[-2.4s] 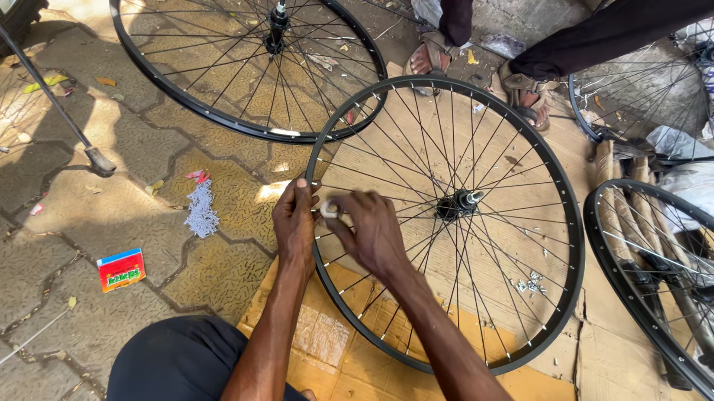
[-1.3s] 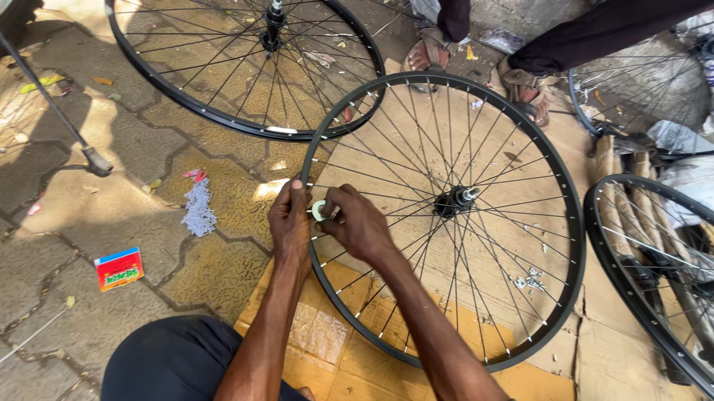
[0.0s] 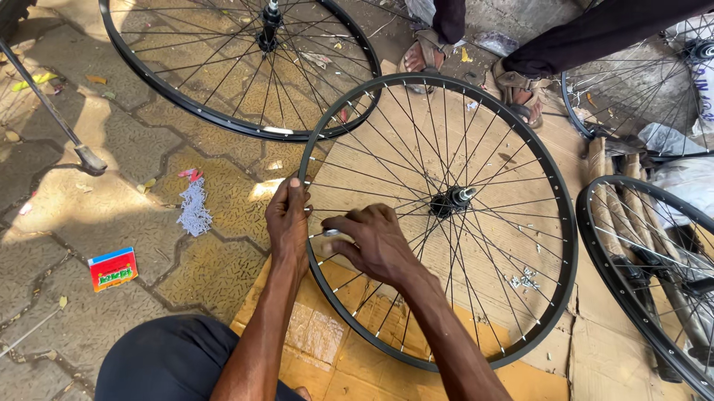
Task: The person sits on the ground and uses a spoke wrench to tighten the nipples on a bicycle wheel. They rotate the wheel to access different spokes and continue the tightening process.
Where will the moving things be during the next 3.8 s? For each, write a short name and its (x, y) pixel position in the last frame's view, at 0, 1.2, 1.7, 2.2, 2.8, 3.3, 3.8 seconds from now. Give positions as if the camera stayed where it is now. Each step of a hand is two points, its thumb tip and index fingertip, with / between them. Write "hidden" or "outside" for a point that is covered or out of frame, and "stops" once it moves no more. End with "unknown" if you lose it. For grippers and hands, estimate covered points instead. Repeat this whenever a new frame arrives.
round silver spoke wrench: (330, 232) (321, 231) (336, 251) (324, 244) (319, 209) stops
right hand: (321, 243)/(323, 226) (326, 247)/(334, 238) (331, 257)/(335, 251) (336, 246)/(328, 236) (312, 224)/(313, 203) (315, 221)/(317, 207) (317, 220)/(325, 202)

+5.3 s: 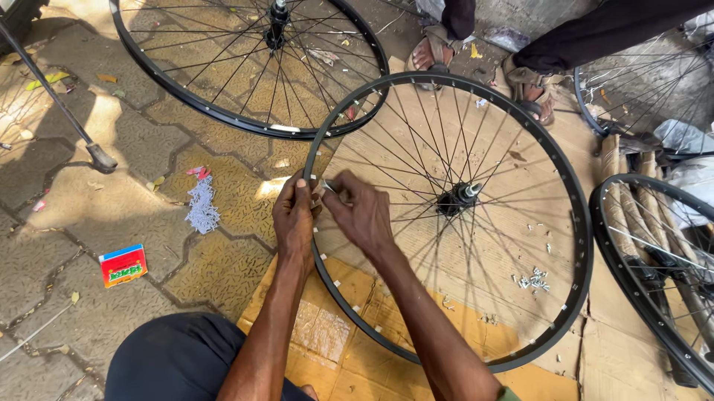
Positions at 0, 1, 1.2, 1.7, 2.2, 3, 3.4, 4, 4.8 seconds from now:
round silver spoke wrench: (328, 187) (326, 212) (345, 228) (326, 239) (341, 208) (332, 208) (330, 235) (332, 197) (317, 193)
right hand: (328, 194)/(337, 196) (325, 230)/(333, 217) (340, 244)/(338, 222) (329, 255)/(338, 249) (339, 224)/(341, 201) (329, 222)/(335, 207) (331, 233)/(340, 238) (329, 211)/(334, 196) (320, 196)/(332, 196)

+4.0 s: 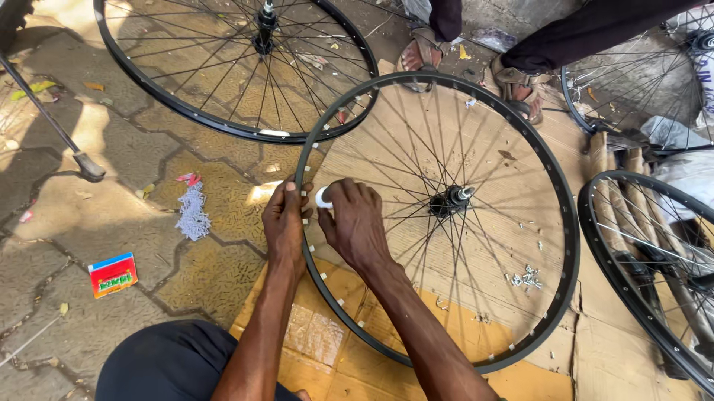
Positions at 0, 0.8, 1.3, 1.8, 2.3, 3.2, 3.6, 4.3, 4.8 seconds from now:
round silver spoke wrench: (324, 198) (309, 195) (325, 192) (312, 221) (331, 235) (321, 182) (329, 206) (318, 207) (316, 231)
right hand: (321, 212)/(326, 198) (311, 197)/(324, 198) (320, 206)/(329, 178) (308, 227)/(321, 224) (329, 248)/(329, 224) (322, 181)/(330, 184) (324, 206)/(328, 196) (317, 208)/(322, 207) (315, 225)/(321, 233)

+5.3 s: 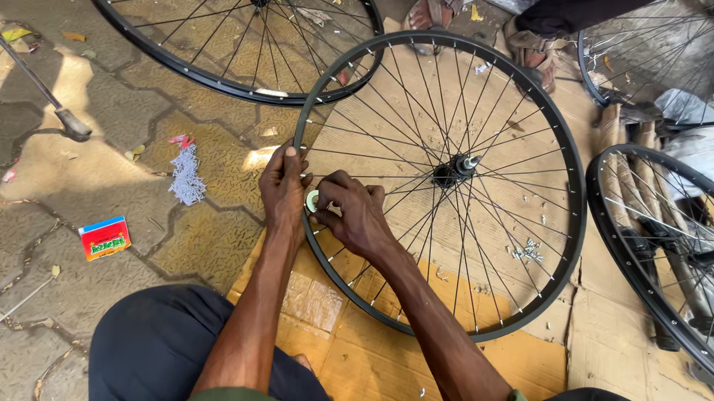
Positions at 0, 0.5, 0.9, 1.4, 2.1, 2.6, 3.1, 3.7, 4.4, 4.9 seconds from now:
black spoked bicycle wheel: (445, 180) (444, 181) (448, 180) (448, 183) (450, 182) (450, 184) (453, 186) (460, 188) (616, 164) outside
round silver spoke wrench: (314, 200) (328, 173) (313, 176) (332, 186) (314, 210) (333, 234) (325, 235) (487, 251) (629, 263) hidden
left hand: (291, 149)/(298, 143) (294, 150)/(299, 143) (291, 150)/(296, 140) (290, 148)/(295, 140) (294, 152)/(295, 144) (293, 151)/(296, 141) (294, 151)/(297, 142) (312, 158)/(309, 161) (334, 146)/(333, 146) (662, 180)/(618, 182)
right hand: (313, 221)/(324, 212) (323, 184)/(328, 166) (303, 185)/(319, 182) (326, 199)/(333, 177) (317, 218)/(326, 216) (329, 243)/(328, 229) (325, 250)/(337, 243) (471, 247)/(486, 256) (607, 259)/(613, 275) outside

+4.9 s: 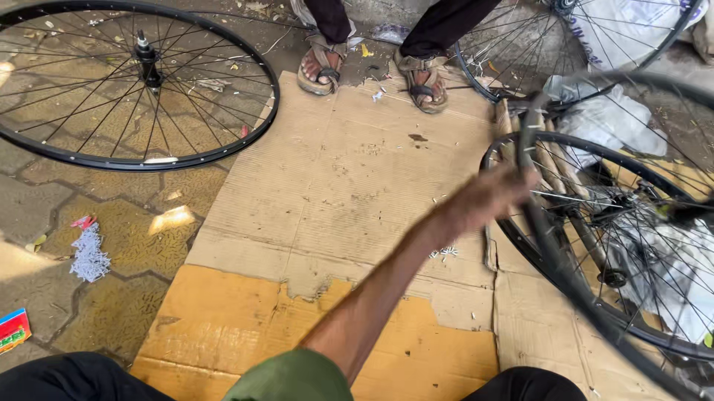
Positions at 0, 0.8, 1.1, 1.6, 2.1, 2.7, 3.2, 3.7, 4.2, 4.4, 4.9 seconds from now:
black spoked bicycle wheel: (675, 223) (696, 263) stops
black spoked bicycle wheel with white sticker: (136, 81) (222, 65) (225, 65) (386, 218) (367, 225) (342, 170) (339, 153) (325, 208) (336, 242) (327, 239) (284, 247)
round silver spoke wrench: hidden hidden (530, 308) (467, 246) (407, 274) (383, 217) (392, 194) (389, 244) (416, 283) (434, 271) (416, 269)
left hand: (539, 176)/(527, 184) (211, 124)/(194, 151) (226, 105)/(196, 119) (293, 234)/(274, 240) (271, 229)/(236, 210) (276, 184)/(247, 183) (278, 160)/(245, 175) (237, 207)/(230, 211) (252, 205)/(258, 207) (242, 213)/(247, 221) (197, 228)/(207, 234)
right hand: (658, 271)/(670, 286) (559, 292)/(578, 299) (508, 303)/(525, 309) (448, 258)/(462, 258) (392, 276)/(410, 276) (372, 223)/(382, 223) (378, 207)/(386, 204) (373, 252)/(384, 250) (402, 286)/(411, 294) (418, 269)/(432, 281) (406, 267)/(414, 279)

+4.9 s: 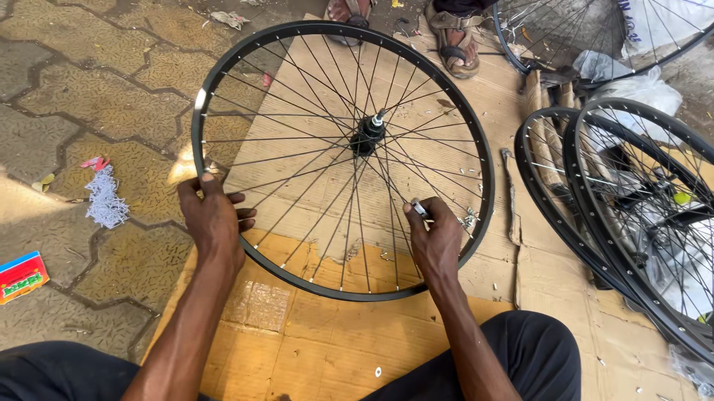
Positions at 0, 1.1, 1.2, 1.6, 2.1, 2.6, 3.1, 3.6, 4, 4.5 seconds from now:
black spoked bicycle wheel with white sticker: (351, 154) (361, 164) stops
round silver spoke wrench: (419, 208) (438, 224) (432, 222) (316, 185) (263, 167) (241, 179) (245, 167) (258, 170) (273, 171) (275, 169)
left hand: (206, 173)/(214, 181) (211, 192)/(225, 193) (208, 197)/(220, 194) (211, 186)/(218, 192) (204, 177)/(221, 185) (207, 181)/(224, 196) stops
right hand: (411, 207)/(418, 218) (427, 223)/(440, 223) (420, 220)/(433, 225) (313, 200)/(318, 187) (262, 177)/(256, 161) (256, 183)/(254, 172) (242, 184)/(250, 158) (254, 189)/(262, 149) (261, 187)/(270, 158) (272, 183)/(270, 161)

